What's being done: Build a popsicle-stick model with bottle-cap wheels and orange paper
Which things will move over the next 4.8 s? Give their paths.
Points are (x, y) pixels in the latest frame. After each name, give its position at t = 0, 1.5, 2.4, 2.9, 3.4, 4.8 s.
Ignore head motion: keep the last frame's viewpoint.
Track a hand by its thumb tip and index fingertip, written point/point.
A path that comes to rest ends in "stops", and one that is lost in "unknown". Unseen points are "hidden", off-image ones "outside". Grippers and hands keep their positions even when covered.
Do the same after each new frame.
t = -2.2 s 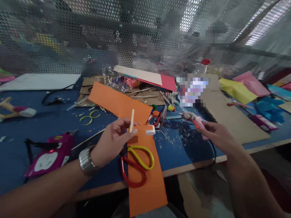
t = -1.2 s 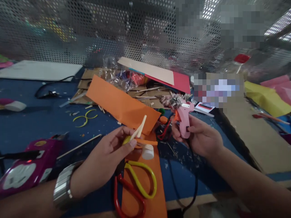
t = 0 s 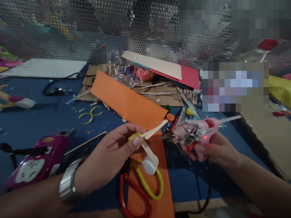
popsicle-stick model with bottle-cap wheels: (148, 145) (155, 153) (153, 148) (154, 148) (156, 151) (157, 154)
pink hot glue gun: (196, 133) hidden (195, 139) (194, 139) (196, 141) (198, 143)
left hand: (144, 135)/(145, 134) (153, 153)/(155, 144) (151, 149)/(150, 137) (151, 149)/(149, 138) (154, 153)/(151, 140) (155, 156)/(153, 142)

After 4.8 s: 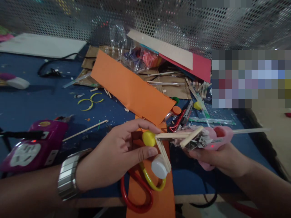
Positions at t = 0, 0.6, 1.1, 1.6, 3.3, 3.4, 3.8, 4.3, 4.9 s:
left hand: (161, 149)/(158, 134) (162, 148)/(159, 135) (161, 148)/(158, 135) (158, 145)/(155, 129) (160, 147)/(156, 131) (160, 147)/(156, 131) (160, 145)/(156, 129) (161, 147)/(160, 133) (161, 150)/(160, 135)
right hand: (187, 154)/(183, 148) (188, 154)/(184, 151) (187, 161)/(183, 151) (204, 159)/(191, 148) unknown

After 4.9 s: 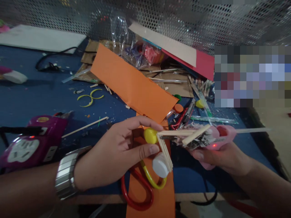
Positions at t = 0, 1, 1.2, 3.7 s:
right hand: (191, 157)/(184, 148) (190, 155)/(178, 144) (190, 155)/(178, 145) unknown

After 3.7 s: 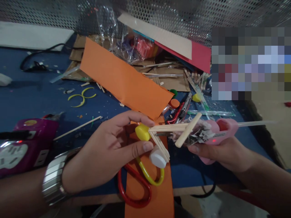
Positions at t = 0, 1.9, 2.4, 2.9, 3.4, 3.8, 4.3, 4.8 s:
popsicle-stick model with bottle-cap wheels: (161, 137) (159, 134) (158, 134) (158, 133) (157, 132) (156, 131) (153, 130) (151, 128)
left hand: (157, 146)/(154, 130) (156, 140)/(150, 126) (156, 141)/(150, 125) (155, 141)/(150, 125) (156, 147)/(149, 123) (152, 139)/(149, 121) (151, 138)/(149, 118) (149, 135)/(145, 118)

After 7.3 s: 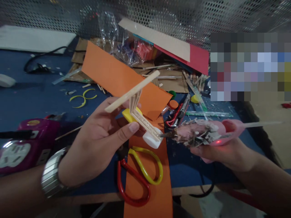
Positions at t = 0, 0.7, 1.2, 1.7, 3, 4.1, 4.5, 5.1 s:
popsicle-stick model with bottle-cap wheels: (140, 119) (145, 125) (141, 120) (140, 118) (117, 101) (117, 101) (130, 109) (147, 124)
pink hot glue gun: (211, 133) (208, 132) (207, 124) (213, 112) (219, 130) stops
small orange paper strip: hidden hidden hidden hidden (146, 142) hidden hidden (165, 169)
left hand: (138, 124)/(136, 107) (141, 130)/(139, 115) (140, 122)/(138, 109) (144, 126)/(130, 113) (127, 112)/(114, 99) (124, 110)/(113, 99) (133, 117)/(124, 105) (148, 130)/(139, 119)
right hand: (189, 154)/(180, 132) (187, 154)/(175, 132) (197, 139)/(188, 136) (223, 113)/(209, 114) (239, 131)/(239, 141) (156, 131)/(152, 130) outside (192, 215)/(193, 214)

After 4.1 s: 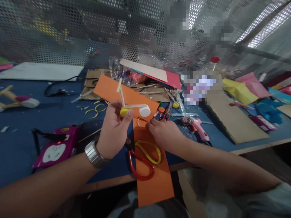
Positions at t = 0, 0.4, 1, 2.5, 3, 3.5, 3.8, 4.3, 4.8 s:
popsicle-stick model with bottle-cap wheels: (130, 106) (137, 111) (147, 120) (157, 131) (157, 134) stops
small orange paper strip: hidden hidden (161, 138) (167, 131) (167, 132) (166, 132) (166, 134) (166, 135) (165, 137)
left hand: (135, 110)/(127, 106) (139, 115)/(132, 110) (148, 123)/(142, 118) (155, 137)/(155, 128) (157, 139)/(158, 131) (157, 137)/(157, 131) (156, 133)/(157, 131) (156, 135)/(157, 133) (157, 136)/(159, 133)
right hand: (153, 128)/(150, 129) (156, 185)/(153, 189) (173, 146)/(173, 145) (168, 131)/(168, 131) (167, 133)/(169, 133) (167, 134)/(168, 134) (166, 135)/(169, 138) stops

